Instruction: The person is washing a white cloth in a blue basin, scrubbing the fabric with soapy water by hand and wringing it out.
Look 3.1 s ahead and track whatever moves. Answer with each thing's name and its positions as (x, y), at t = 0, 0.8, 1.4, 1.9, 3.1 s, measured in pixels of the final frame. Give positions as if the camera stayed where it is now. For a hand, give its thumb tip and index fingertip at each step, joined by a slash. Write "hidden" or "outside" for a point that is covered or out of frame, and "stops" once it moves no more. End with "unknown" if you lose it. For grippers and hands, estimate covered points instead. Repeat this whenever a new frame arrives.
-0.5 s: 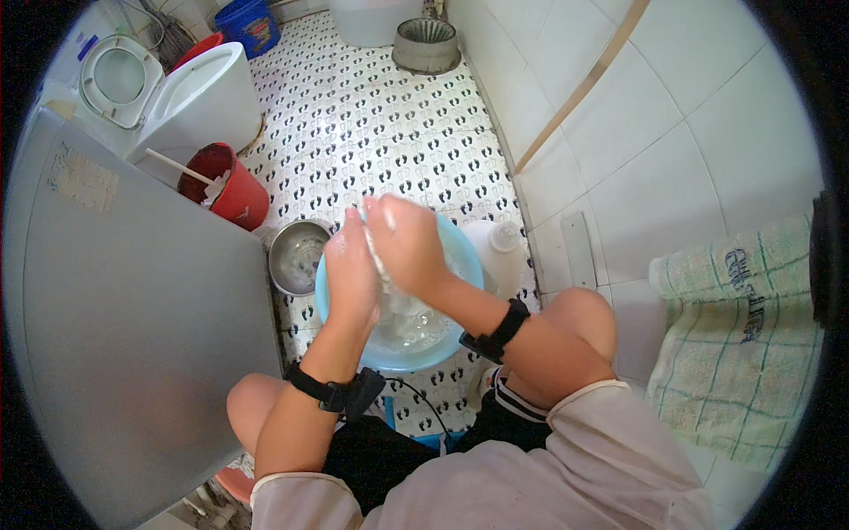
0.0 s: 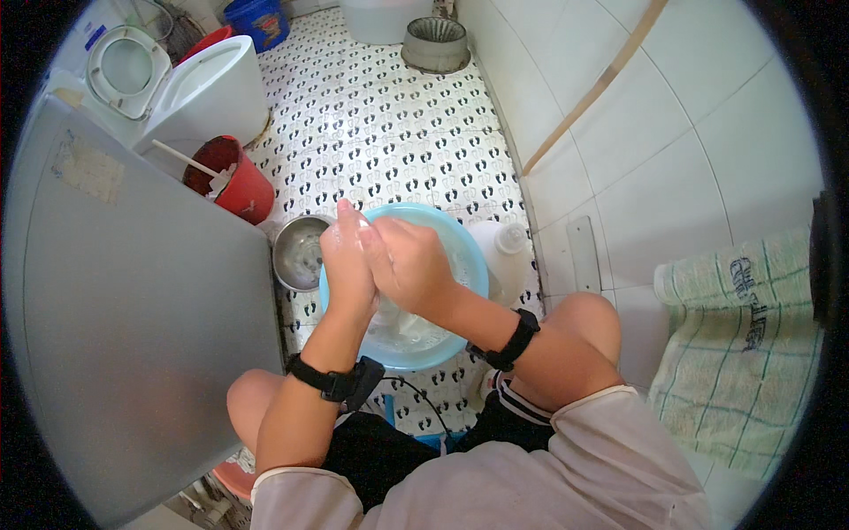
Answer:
white cloth: (365, 228) (343, 238) (357, 244) (387, 244) (390, 249)
left hand: (344, 206)/(369, 224) (315, 212)/(338, 226) (321, 209)/(348, 226) (342, 217)/(370, 236) (364, 213)/(388, 238)
right hand: (366, 236)/(378, 247) (356, 270)/(367, 272) (369, 238)/(376, 251) (367, 227)/(380, 246) (380, 207)/(387, 228)

